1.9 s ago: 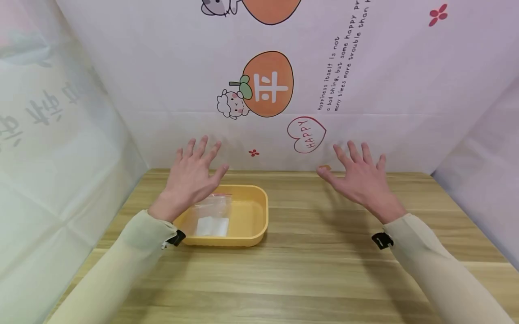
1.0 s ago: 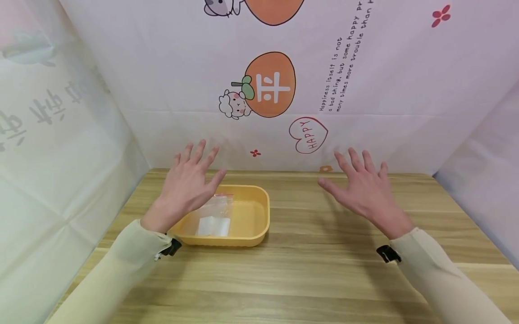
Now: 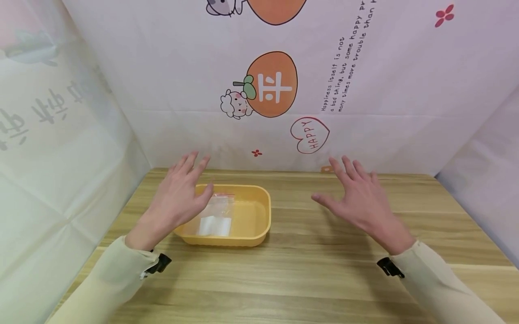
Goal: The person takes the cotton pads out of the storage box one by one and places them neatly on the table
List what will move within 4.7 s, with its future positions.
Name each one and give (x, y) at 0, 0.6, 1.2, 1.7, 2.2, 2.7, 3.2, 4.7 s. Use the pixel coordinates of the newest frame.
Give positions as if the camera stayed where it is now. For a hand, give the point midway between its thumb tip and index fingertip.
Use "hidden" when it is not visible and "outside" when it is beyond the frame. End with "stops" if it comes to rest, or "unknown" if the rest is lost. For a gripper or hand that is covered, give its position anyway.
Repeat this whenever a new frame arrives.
yellow plastic storage box: (224, 216) (224, 216) (224, 216) (224, 216) (222, 215) (228, 215) (234, 215) (249, 215)
left hand: (215, 171) (204, 186) (184, 205) (180, 212) (181, 215) (187, 216) (194, 216) (210, 214)
right hand: (328, 177) (323, 196) (311, 207) (305, 214) (301, 217) (300, 218) (299, 218) (263, 212)

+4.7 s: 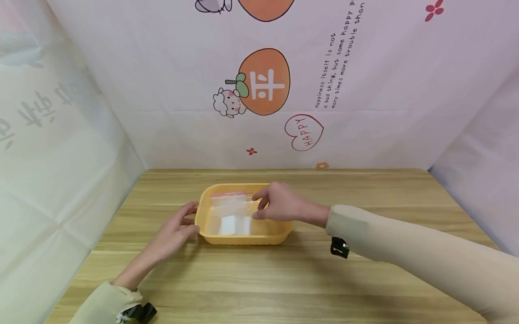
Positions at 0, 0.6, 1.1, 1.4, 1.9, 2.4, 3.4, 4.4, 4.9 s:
clear zip bag with white cotton pad: (232, 214) (232, 214) (232, 214) (232, 214) (230, 213) (228, 211) (253, 195) (315, 186) (317, 203)
right hand: (258, 210) (243, 211) (238, 212) (236, 212) (242, 210) (236, 207) (260, 190) (328, 182) (327, 196)

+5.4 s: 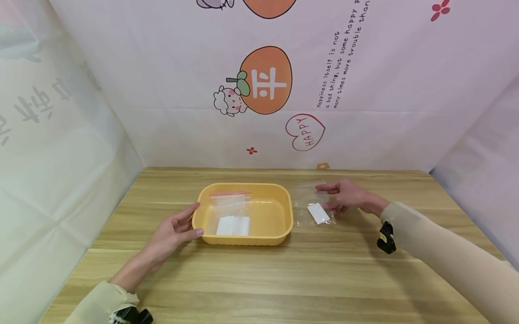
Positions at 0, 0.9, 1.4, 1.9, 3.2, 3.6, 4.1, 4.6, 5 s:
right hand: (325, 198) (327, 197) (328, 200) (314, 193) (246, 212) (240, 212) (240, 203) (231, 208) (236, 205)

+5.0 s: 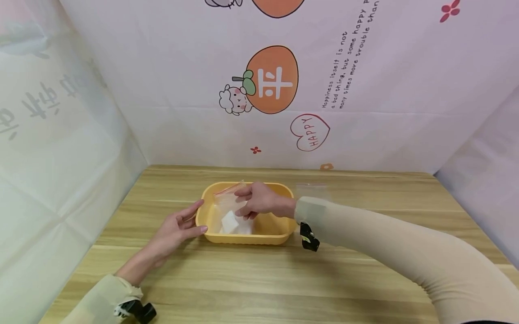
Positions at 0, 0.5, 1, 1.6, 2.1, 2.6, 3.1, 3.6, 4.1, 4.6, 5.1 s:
clear zip bag with white cotton pad: (233, 209) (241, 202) (260, 189) (316, 181) (343, 193) (351, 198) (353, 202) (352, 203) (353, 205) (344, 193) (344, 193)
right hand: (240, 205) (249, 198) (266, 181) (323, 172) (351, 184) (358, 190) (359, 196) (359, 200) (361, 201) (363, 196) (336, 197)

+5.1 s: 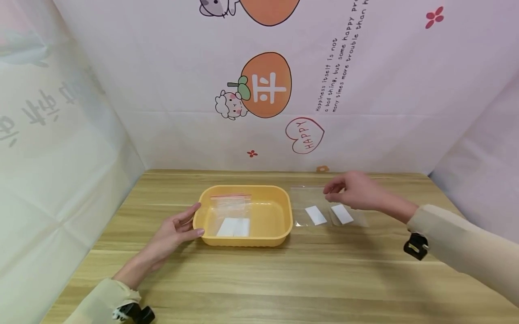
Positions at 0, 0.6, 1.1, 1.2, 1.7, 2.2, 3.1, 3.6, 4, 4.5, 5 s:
clear zip bag with white cotton pad: (230, 216) (230, 216) (230, 216) (230, 216) (230, 216) (230, 215) (226, 215) (227, 212) (232, 203) (256, 188) (292, 195)
right hand: (330, 198) (279, 202) (257, 210) (254, 210) (250, 212) (245, 212) (235, 207) (231, 204) (240, 197) (263, 183) (304, 187)

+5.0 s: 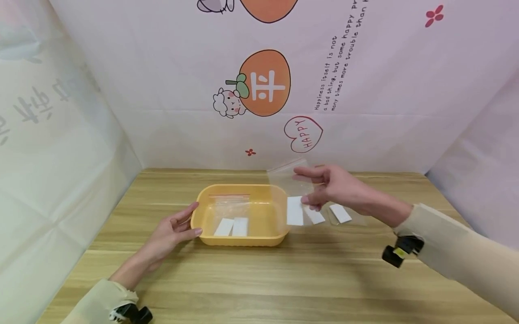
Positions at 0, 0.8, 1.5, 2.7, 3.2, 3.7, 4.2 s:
clear zip bag with white cotton pad: (291, 194) (327, 252) (324, 264) stops
right hand: (303, 186) (335, 239) (332, 252) (337, 262) (334, 255) (333, 251) (310, 222)

